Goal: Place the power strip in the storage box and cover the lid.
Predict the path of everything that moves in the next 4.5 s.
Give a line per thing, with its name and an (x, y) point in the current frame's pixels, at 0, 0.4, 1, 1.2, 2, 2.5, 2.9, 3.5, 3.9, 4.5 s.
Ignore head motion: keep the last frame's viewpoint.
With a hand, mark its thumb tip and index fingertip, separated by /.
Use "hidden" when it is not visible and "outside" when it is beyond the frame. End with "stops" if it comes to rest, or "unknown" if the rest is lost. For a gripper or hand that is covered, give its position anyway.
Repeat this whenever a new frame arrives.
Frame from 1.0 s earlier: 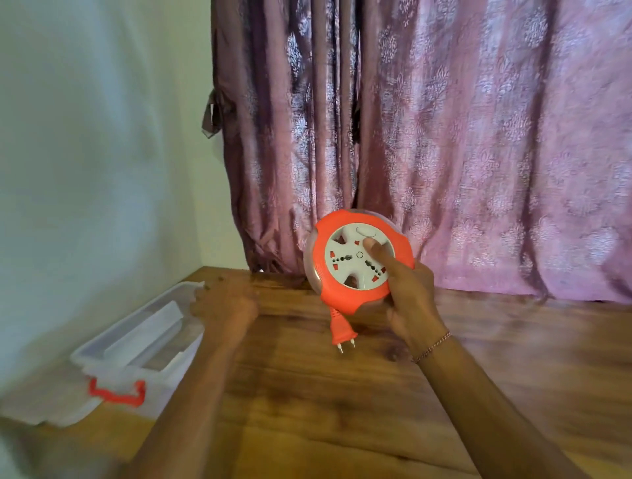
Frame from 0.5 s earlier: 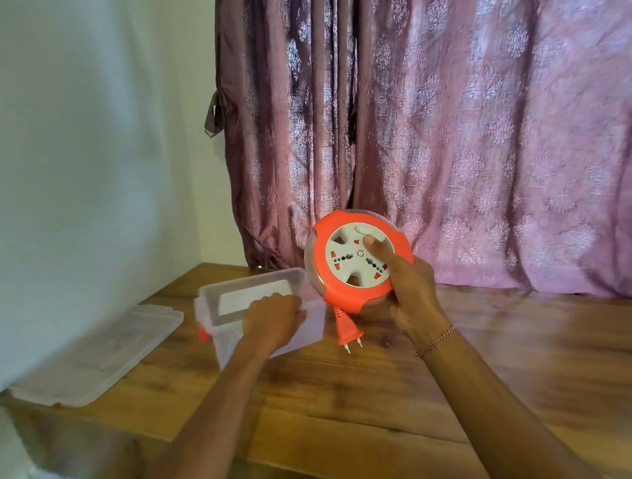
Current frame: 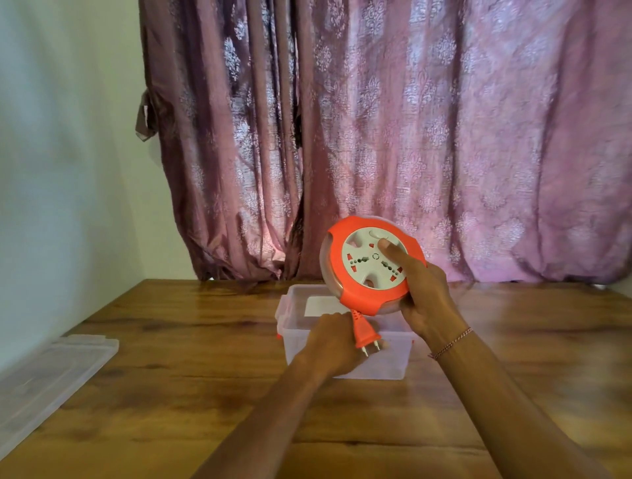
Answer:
round orange and white power strip reel: (373, 261) (367, 248) (334, 317) stops
clear plastic lid: (39, 385) (39, 385) (39, 385) (39, 385) (39, 385) outside (26, 385) (198, 278) (291, 262) (347, 293)
left hand: (386, 339)/(372, 333) (345, 334)/(324, 296) (333, 330)/(309, 290) (331, 328)/(307, 288) (206, 321)/(182, 305) (33, 400)/outside (23, 384)/outside (94, 267)/(145, 274) (200, 228)/(226, 247) (290, 282)/(302, 273)
right hand: (378, 250)/(381, 250) (374, 226)/(372, 233) (328, 296)/(338, 305) (328, 297)/(350, 316) (195, 304)/(210, 292) (46, 360)/(78, 328) (84, 343)/(104, 322) (258, 218)/(244, 252) (340, 230)/(338, 234) (394, 272)/(389, 272)

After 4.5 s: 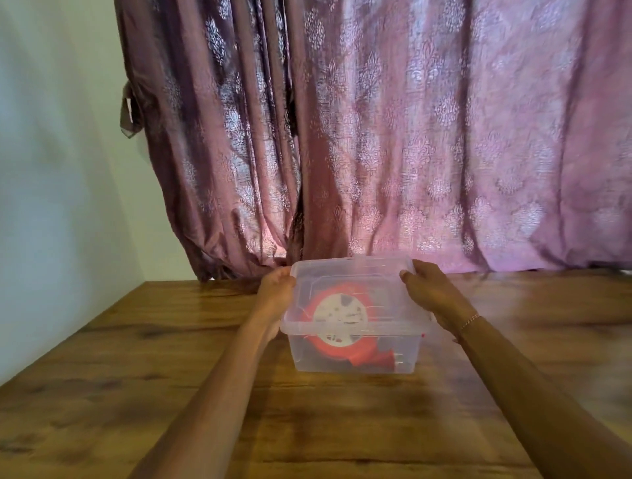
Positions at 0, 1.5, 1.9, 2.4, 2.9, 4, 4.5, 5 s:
round orange and white power strip reel: (340, 319) (340, 319) (340, 319) (340, 319) (340, 319) (16, 387) outside outside
clear plastic storage box with red latches: (355, 336) (350, 336) (348, 331) (347, 330) (346, 330) (17, 401) outside outside
clear plastic lid: (354, 293) (350, 300) (346, 297) (344, 296) (344, 296) (4, 367) outside outside
left hand: (291, 282)/(304, 273) (300, 303)/(284, 287) (296, 305)/(294, 294) (296, 309)/(292, 292) (306, 300)/(280, 283) (43, 397)/outside outside (84, 335)/outside
right hand: (404, 268)/(398, 268) (396, 304)/(408, 293) (405, 297)/(393, 282) (404, 296)/(395, 276) (409, 292)/(411, 294) (105, 316)/(122, 313) (58, 322)/(70, 327) (125, 308)/(147, 293)

